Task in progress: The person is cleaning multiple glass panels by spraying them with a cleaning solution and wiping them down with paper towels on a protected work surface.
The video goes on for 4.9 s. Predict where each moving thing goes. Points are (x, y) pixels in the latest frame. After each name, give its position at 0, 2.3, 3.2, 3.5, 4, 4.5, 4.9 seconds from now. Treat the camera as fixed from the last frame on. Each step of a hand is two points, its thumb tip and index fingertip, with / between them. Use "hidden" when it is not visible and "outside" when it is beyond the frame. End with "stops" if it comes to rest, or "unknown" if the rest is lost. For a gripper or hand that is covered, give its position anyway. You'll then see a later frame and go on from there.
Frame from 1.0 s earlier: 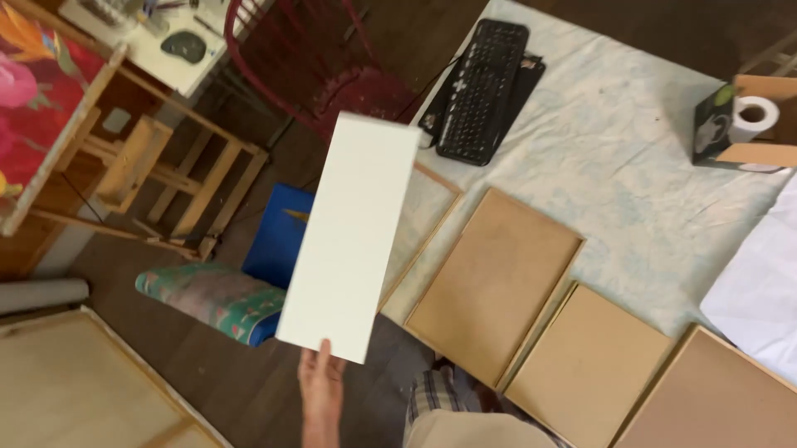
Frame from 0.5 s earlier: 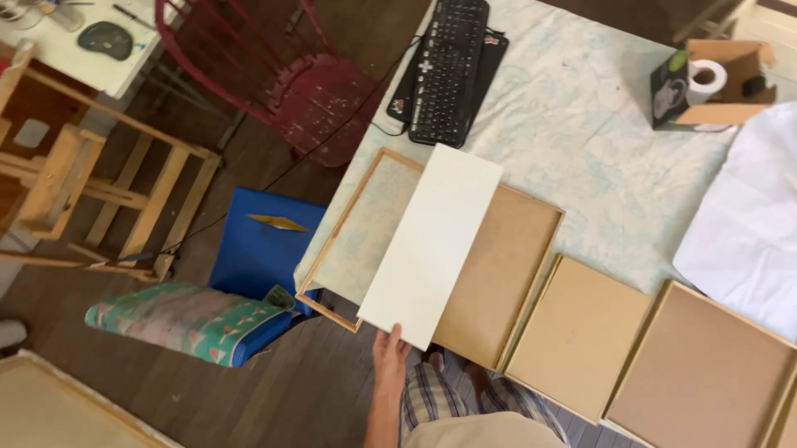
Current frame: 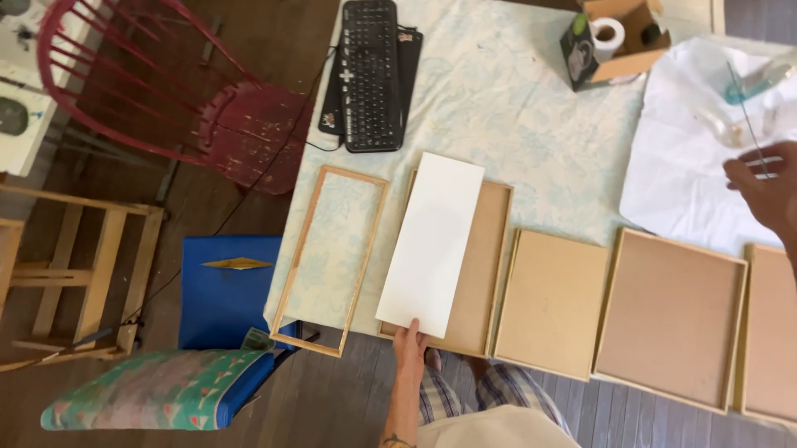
white rectangular board: (431, 244) hidden (655, 210) (655, 210) hidden hidden hidden
long clear glass pane: (747, 118) outside outside outside outside outside (792, 197)
left hand: (415, 321)/(412, 311) outside outside outside outside outside outside
right hand: (725, 161)/(741, 165) outside outside outside outside outside outside

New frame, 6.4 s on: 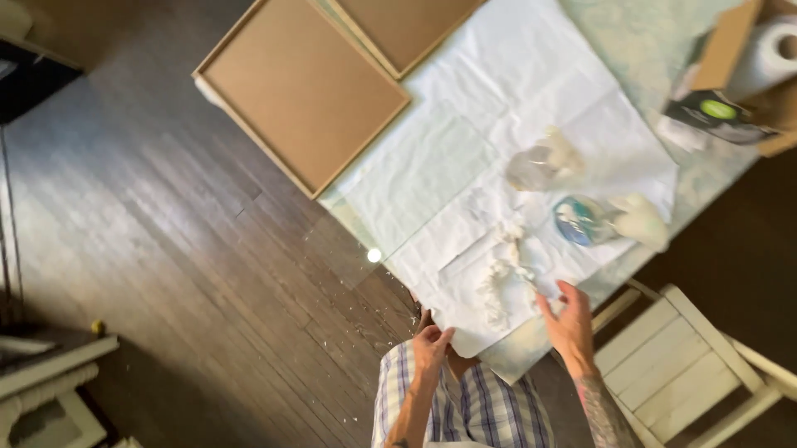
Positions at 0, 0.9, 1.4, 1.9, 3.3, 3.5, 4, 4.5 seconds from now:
folded white paper towel: (681, 133) (681, 133) (681, 133) (681, 133) (741, 294) (686, 355) (359, 354) (344, 270)
open cardboard box with paper roll: (741, 81) (741, 81) (741, 81) (741, 81) (764, 78) (780, 74) hidden hidden
left hand: (452, 329)/(449, 329) (351, 279)/(348, 276) (339, 317)/(364, 340) unknown
right hand: (538, 298)/(556, 283) (566, 298)/(581, 304) (643, 302)/(628, 328) (722, 128)/(742, 100) (710, 141)/(712, 128) (749, 144)/(751, 131) (591, 346)/(583, 341) (548, 379)/(540, 376)

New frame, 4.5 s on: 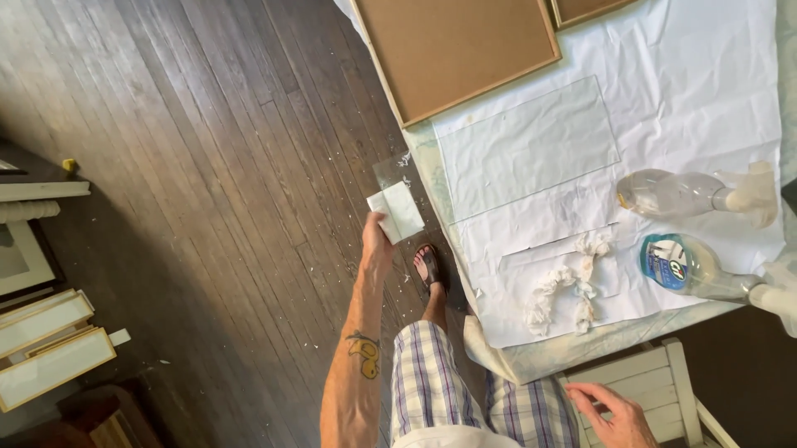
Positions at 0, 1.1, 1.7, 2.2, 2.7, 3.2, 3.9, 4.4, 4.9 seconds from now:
long clear glass pane: (498, 159) (484, 264) (456, 313) (436, 321) (420, 327) (424, 309) (428, 303) (447, 311) (461, 300)
folded white paper towel: (396, 213) (335, 311) (349, 362) (343, 363) (340, 360) (339, 344) (333, 343) (334, 356) (333, 353)
clear spray bottle: (691, 195) (691, 195) (692, 227) (600, 356) (571, 383) (560, 390) (619, 365) (680, 367) (655, 182)
left hand: (383, 221)/(392, 210) (332, 313)/(333, 302) (350, 356)/(339, 341) (321, 361)/(341, 340) (320, 365)/(329, 338) (317, 355)/(330, 334) (312, 353)/(322, 335) (313, 362)/(320, 346) (324, 354)/(316, 342)
right hand: (577, 399)/(566, 391) (655, 209)/(715, 211) (682, 199)/(688, 191) (560, 368)/(547, 350) (528, 409)/(533, 396) (518, 422)/(528, 419) (584, 389)/(596, 388) (654, 371)/(662, 379) (677, 181)/(683, 168)

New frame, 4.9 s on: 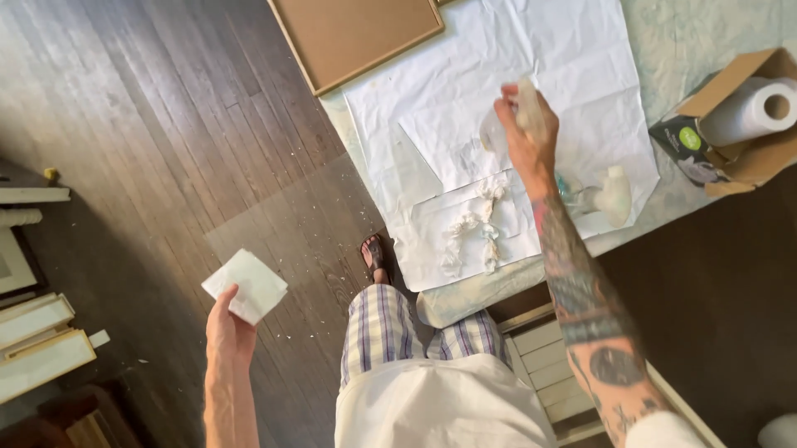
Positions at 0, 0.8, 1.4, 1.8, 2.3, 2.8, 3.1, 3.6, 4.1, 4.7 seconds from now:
crumpled white paper towel wad: (493, 189) (489, 189) (327, 168) (255, 216) (233, 255) (371, 200) (228, 301) (345, 226) (404, 178) (396, 162)
left hand: (235, 285)/(235, 282) (236, 284)/(243, 277) (250, 296)/(253, 283) (254, 297)/(254, 282) (229, 296)/(241, 283) (227, 297)/(240, 284) (225, 302)/(245, 295) (225, 298)/(241, 284) stops
right hand: (499, 106)/(504, 95) (482, 189)/(485, 178) (333, 172)/(328, 169) (277, 215)/(270, 208) (256, 266)/(239, 260) (385, 206)/(374, 200) (258, 294)/(244, 287) (354, 240)/(346, 238) (404, 183)/(396, 176) (399, 170)/(389, 161)

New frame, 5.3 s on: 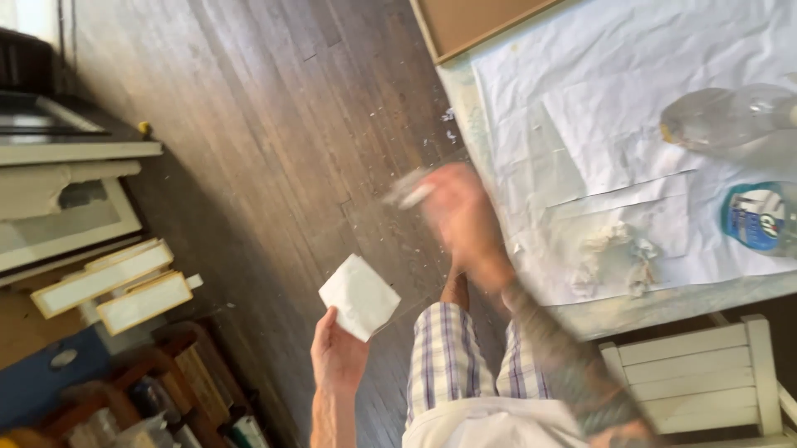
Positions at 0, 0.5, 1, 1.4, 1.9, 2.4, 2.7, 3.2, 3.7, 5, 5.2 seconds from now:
long clear glass pane: (451, 207) (451, 200) (450, 206) (450, 206) (456, 213) (501, 202) (640, 266) (621, 264) (530, 217) (444, 219) (440, 218)
folded white paper towel: (359, 297) (357, 290) (355, 291) (351, 289) (362, 291) (380, 184) (572, 238) (558, 226) (460, 172) (355, 279) (350, 278)
clear spray bottle: (731, 119) (731, 119) (731, 119) (731, 119) (731, 119) (731, 119) (731, 119) (731, 119) (731, 119) (611, 274) (569, 297)
crumpled white paper towel wad: (408, 190) (381, 174) (521, 201) (655, 237) (691, 230) stops
left hand: (334, 306)/(347, 286) (332, 301)/(344, 284) (322, 302)/(343, 279) (331, 300)/(337, 296) (353, 292)/(358, 278) (343, 233)/(361, 230) (521, 252)/(562, 248) (535, 268)/(564, 252) (429, 208)/(471, 196) (328, 293)/(344, 266) (318, 295)/(337, 272)
right hand: (434, 197)/(421, 192) (401, 195)/(377, 194) (528, 213)/(528, 192) (679, 232)/(651, 218) (687, 243)/(715, 225) (661, 283)/(659, 270) (659, 295)/(657, 279) (657, 292)/(649, 277) (653, 277)/(651, 258) (571, 282)/(577, 270) (536, 314)/(541, 303)

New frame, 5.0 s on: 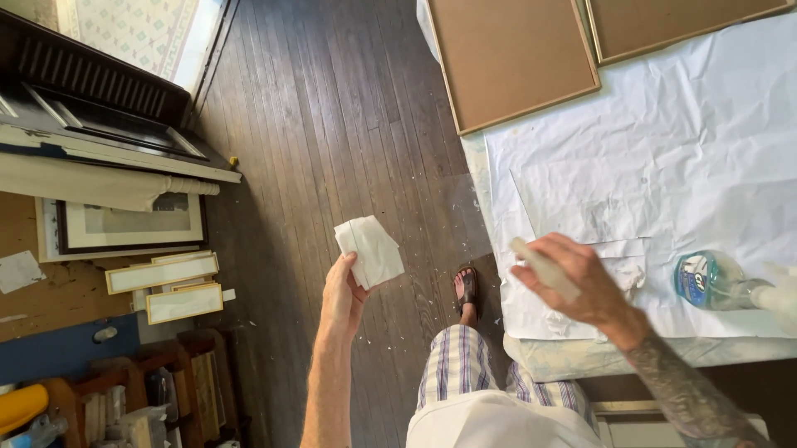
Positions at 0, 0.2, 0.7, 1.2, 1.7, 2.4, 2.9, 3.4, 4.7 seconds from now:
folded white paper towel: (370, 251) (366, 253) (363, 254) (357, 257) (350, 257) (350, 255) (345, 257) (346, 259) (352, 257)
clear spray bottle: (550, 276) (518, 289) (554, 335) (648, 339) (669, 231) (658, 197) stops
crumpled white paper towel wad: (629, 274) (629, 274) (629, 274) (629, 274) (629, 274) (635, 272) (522, 182) (344, 182) (513, 205)
left hand: (350, 252)/(364, 244) (342, 256)/(358, 250) (338, 255)/(357, 249) (334, 255)/(344, 244) (324, 248)/(343, 238) (319, 247)/(341, 240) (314, 249)/(339, 244) (294, 255)/(347, 248) (297, 250)/(351, 249)
right hand: (515, 269)/(521, 262) (487, 287)/(494, 282) (520, 329)/(525, 325) (614, 320)/(620, 325) (648, 207)/(649, 203) (626, 276)/(638, 265) (521, 185)/(521, 178) (357, 201)/(349, 196) (507, 209)/(506, 204)

